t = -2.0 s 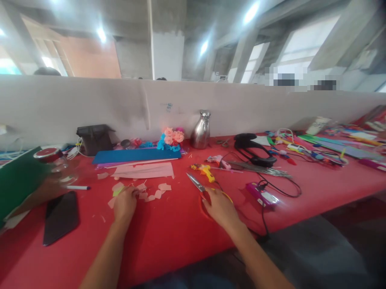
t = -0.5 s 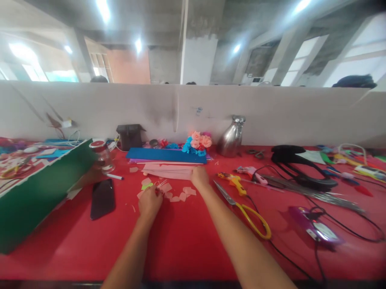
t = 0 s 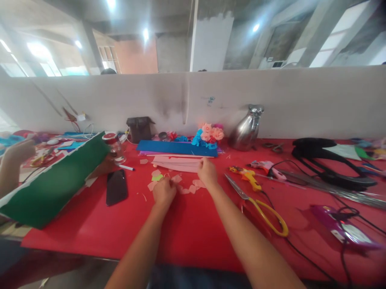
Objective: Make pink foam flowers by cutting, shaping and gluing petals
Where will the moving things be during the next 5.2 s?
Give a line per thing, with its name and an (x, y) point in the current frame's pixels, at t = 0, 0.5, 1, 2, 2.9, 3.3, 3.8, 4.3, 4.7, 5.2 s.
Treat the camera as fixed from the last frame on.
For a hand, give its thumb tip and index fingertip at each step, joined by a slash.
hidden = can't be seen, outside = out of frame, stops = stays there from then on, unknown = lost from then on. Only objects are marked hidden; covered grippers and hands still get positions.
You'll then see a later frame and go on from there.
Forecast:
left hand: (173, 183)/(171, 184) (169, 181)/(171, 182) (172, 183)/(175, 185) (181, 184)/(181, 188) (177, 192)/(175, 196) (177, 188)/(174, 194) (178, 190)/(176, 194) (179, 188)/(179, 191) (178, 187)/(176, 194) (179, 189)/(179, 194)
right hand: (201, 165)/(199, 163) (189, 179)/(189, 181) (186, 177)/(186, 179) (180, 182)/(180, 182) (176, 177)/(176, 180) (207, 159)/(206, 166) (171, 178)/(173, 184) (175, 177)/(177, 181) (186, 171)/(187, 173) (182, 182)/(184, 181)

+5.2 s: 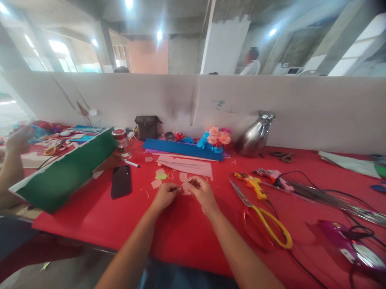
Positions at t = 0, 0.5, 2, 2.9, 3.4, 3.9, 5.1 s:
left hand: (182, 189)/(182, 194) (177, 188)/(180, 192) (180, 182)/(184, 183) (180, 180)/(182, 180) (173, 181)/(177, 177) (179, 182)/(181, 178) (174, 181)/(177, 175)
right hand: (186, 183)/(187, 182) (200, 177)/(200, 178) (212, 177)/(210, 183) (279, 197)/(287, 191) (249, 203)/(255, 193) (320, 205)/(336, 201) (256, 198)/(258, 190)

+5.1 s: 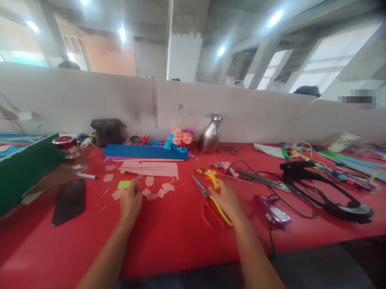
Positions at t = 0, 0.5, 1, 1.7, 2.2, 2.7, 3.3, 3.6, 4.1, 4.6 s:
pink foam petal: hidden hidden (168, 185) (168, 185) (161, 183) (160, 188) (161, 188) (153, 186) (155, 189) (150, 198)
left hand: (138, 185)/(141, 179) (141, 186)/(147, 184) (145, 187)/(147, 185) (167, 183)/(165, 183) (165, 181)/(160, 178) (160, 184)/(158, 179) (160, 185)/(158, 187) (158, 183)/(156, 185) (159, 185)/(158, 187) (152, 195)/(150, 197)
right hand: (212, 186)/(213, 179) (208, 199)/(205, 191) (175, 184)/(173, 186) (176, 179)/(177, 179) (174, 179)/(172, 176) (163, 186)/(164, 189) (163, 186)/(162, 191) (204, 174)/(204, 175) (212, 182)/(212, 179) (209, 171)/(210, 171)

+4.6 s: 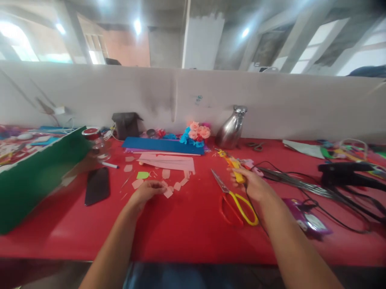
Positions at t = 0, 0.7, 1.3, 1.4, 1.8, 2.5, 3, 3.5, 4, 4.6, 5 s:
yellow hot glue gun: (234, 166) (194, 196) (183, 199) (182, 199) (183, 199) (187, 196) (209, 181) (234, 169) (230, 175) stops
pink foam petal: (168, 192) (167, 200) (166, 201) (166, 200) (165, 200) (165, 200) (167, 200) (169, 196) (169, 178) (165, 175) (170, 180)
left hand: (169, 189)/(167, 191) (166, 196)/(165, 196) (166, 196)/(166, 198) (166, 196)/(166, 198) (166, 198)/(167, 200) (167, 198)/(167, 200) (165, 198)/(166, 200) (168, 190)/(168, 193) (174, 183)/(173, 177) (164, 175)/(167, 173) (174, 180)/(173, 175)
right hand: (230, 170)/(230, 169) (197, 204)/(196, 201) (185, 205)/(188, 209) (184, 205)/(186, 208) (185, 204)/(187, 208) (188, 202)/(190, 204) (205, 187)/(206, 194) (229, 168)/(229, 173) (209, 176)/(206, 176) (179, 174)/(178, 178) (184, 173)/(182, 174)

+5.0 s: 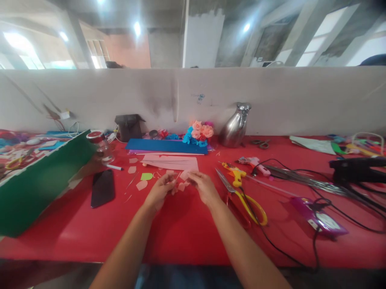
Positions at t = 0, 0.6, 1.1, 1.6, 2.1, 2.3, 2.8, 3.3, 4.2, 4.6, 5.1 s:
pink foam petal: (185, 176) (182, 178) (182, 179) (182, 182) stops
left hand: (178, 180)/(177, 175) (178, 182)/(176, 181) (179, 183)/(177, 184) stops
right hand: (188, 173)/(186, 174) (184, 175)/(182, 177) (182, 176)/(181, 180) (182, 177)/(181, 181) (182, 177)/(181, 181) (182, 177)/(181, 181) (182, 179)/(181, 181) (181, 178)/(181, 181) (180, 179)/(181, 182) stops

